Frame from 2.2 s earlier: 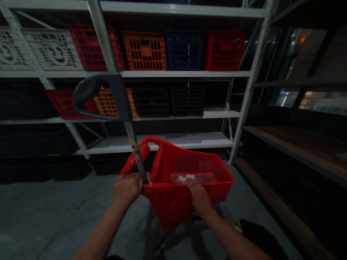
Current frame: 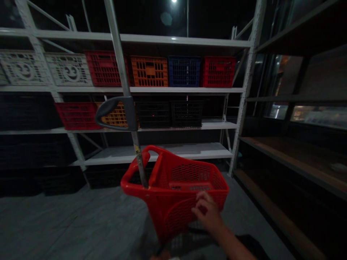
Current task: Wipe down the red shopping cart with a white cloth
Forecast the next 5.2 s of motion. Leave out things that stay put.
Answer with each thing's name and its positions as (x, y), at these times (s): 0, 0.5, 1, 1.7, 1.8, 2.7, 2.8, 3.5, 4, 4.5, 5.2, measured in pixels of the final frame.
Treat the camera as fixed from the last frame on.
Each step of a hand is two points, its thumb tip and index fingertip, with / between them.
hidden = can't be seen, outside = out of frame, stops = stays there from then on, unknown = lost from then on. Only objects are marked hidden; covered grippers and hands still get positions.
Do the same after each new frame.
white cloth: hidden (185, 259) (184, 258) (177, 237) (178, 239) (162, 255) (161, 257) outside (185, 190) (159, 187) (163, 187)
right hand: (195, 207)/(196, 211) (182, 163)/(183, 165) (183, 167)/(184, 169) (184, 230)/(186, 232) (184, 229)/(187, 232) (174, 216)/(179, 222) (178, 215)/(182, 221) outside (190, 195)/(181, 184) (162, 196)/(157, 184) (168, 196)/(162, 185)

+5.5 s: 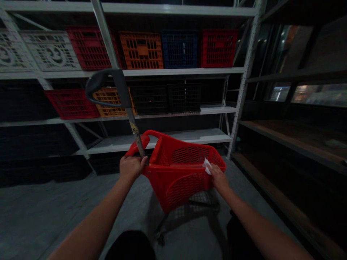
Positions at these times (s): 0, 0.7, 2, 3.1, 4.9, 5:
red shopping cart: (178, 168) (175, 169) (165, 170) (163, 172) (161, 182) (162, 181)
white cloth: (208, 166) (186, 168) (195, 186) (201, 169) (181, 173) (184, 186)
left hand: (147, 157)/(140, 162) (142, 157)/(135, 162) (177, 175)/(173, 180) (166, 184)/(164, 190) (179, 210)/(171, 217) (178, 210)/(170, 218)
right hand: (213, 175)/(204, 165) (193, 176)/(185, 166) (197, 197)/(190, 188) (209, 179)/(199, 171) (183, 181)/(177, 172) (185, 197)/(181, 186)

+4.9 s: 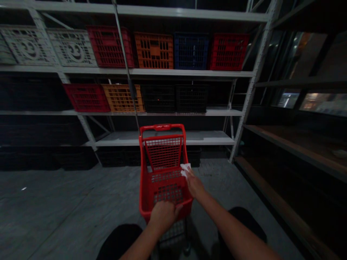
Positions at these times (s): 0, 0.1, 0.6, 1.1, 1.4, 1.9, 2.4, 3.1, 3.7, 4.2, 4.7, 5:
red shopping cart: (165, 177) (165, 177) (169, 178) (173, 177) (174, 177) (173, 174) (169, 173) (164, 175) (165, 177) (167, 178) (167, 170) (168, 167)
white cloth: (185, 170) (187, 182) (189, 175) (187, 199) (192, 178) (189, 170) (180, 174) (201, 146) (187, 164) (215, 146) (207, 165) (212, 151)
left hand: (181, 203)/(173, 210) (181, 204)/(172, 211) (181, 210)/(172, 215) (175, 212)/(168, 217) (170, 208)/(162, 214) (162, 200)/(159, 208) (172, 192)/(168, 187) (142, 194)/(140, 197) (137, 195)/(135, 199) (137, 194)/(135, 199) (187, 160)/(184, 160) (192, 160)/(188, 164)
right hand: (186, 177)/(182, 168) (188, 193)/(184, 181) (191, 183)/(185, 175) (195, 215)/(187, 205) (194, 191)/(188, 181) (192, 177)/(186, 171) (178, 184)/(173, 177) (202, 149)/(199, 143) (193, 171)/(184, 166) (223, 156)/(213, 148) (209, 174)/(206, 163) (204, 159)/(213, 152)

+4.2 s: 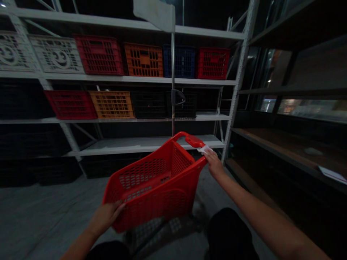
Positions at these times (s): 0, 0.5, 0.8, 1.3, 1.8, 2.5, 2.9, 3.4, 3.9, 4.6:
red shopping cart: (157, 185) (156, 176) (158, 174) (155, 175) (155, 177) (154, 176) (151, 179) (152, 178) stops
white cloth: (203, 149) (196, 169) (201, 155) (205, 155) (207, 152) (187, 156) (180, 154) (176, 162) (179, 156) (184, 149)
left hand: (124, 204)/(122, 211) (176, 165)/(174, 165) (181, 165)/(178, 169) (180, 167)/(176, 172) (177, 172)/(173, 177) (167, 174)/(167, 172) (190, 181)/(180, 183) (182, 182)/(173, 182) (178, 186)/(169, 190) (168, 189)/(160, 189)
right hand: (210, 160)/(201, 152) (198, 178)/(195, 167) (193, 163)/(201, 155) (192, 160)/(202, 154) (204, 155)/(205, 147) (191, 158)/(184, 156) (184, 154)/(180, 151) (180, 165)/(174, 165) (180, 151)/(182, 156) (188, 153)/(183, 150)

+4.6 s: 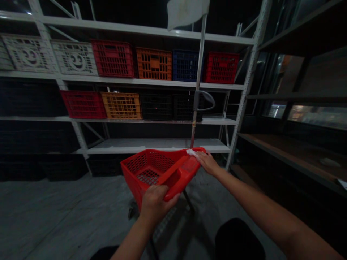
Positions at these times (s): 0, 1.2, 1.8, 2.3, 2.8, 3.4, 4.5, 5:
red shopping cart: (160, 178) (157, 181) (156, 183) (155, 183) (157, 182) (162, 180) (158, 180) (157, 182)
white cloth: (192, 153) (178, 166) (194, 153) (183, 164) (190, 165) (187, 172) (175, 148) (167, 128)
left hand: (177, 193)/(169, 193) (159, 182)/(149, 186) (146, 181)/(136, 191) (149, 179)/(139, 188) (147, 176)/(138, 188) (151, 173)/(144, 179) (184, 180)/(174, 185) (174, 187)/(165, 194)
right hand: (196, 158)/(191, 154) (176, 167)/(181, 169) (193, 154)/(195, 154) (187, 168)/(188, 168) (193, 168)/(190, 171) (187, 187)/(180, 177) (178, 151)/(178, 145) (165, 121)/(170, 117)

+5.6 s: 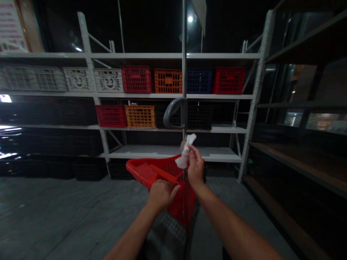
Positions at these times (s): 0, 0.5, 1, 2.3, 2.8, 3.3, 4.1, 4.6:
red shopping cart: (172, 183) (173, 183) (174, 182) (172, 192) (173, 190) (175, 189) (183, 188) (182, 189)
white cloth: (185, 152) (180, 161) (181, 150) hidden hidden (158, 183) (194, 184) (161, 192)
left hand: (180, 185)/(173, 192) (180, 185)/(173, 192) (174, 188)/(166, 193) (153, 195)/(141, 200) (154, 197)/(144, 201) (155, 193)/(144, 198) (155, 178)/(150, 184) (153, 178)/(148, 182)
right hand: (189, 152)/(186, 146) (182, 171)/(174, 165) (179, 165)/(177, 156) unknown

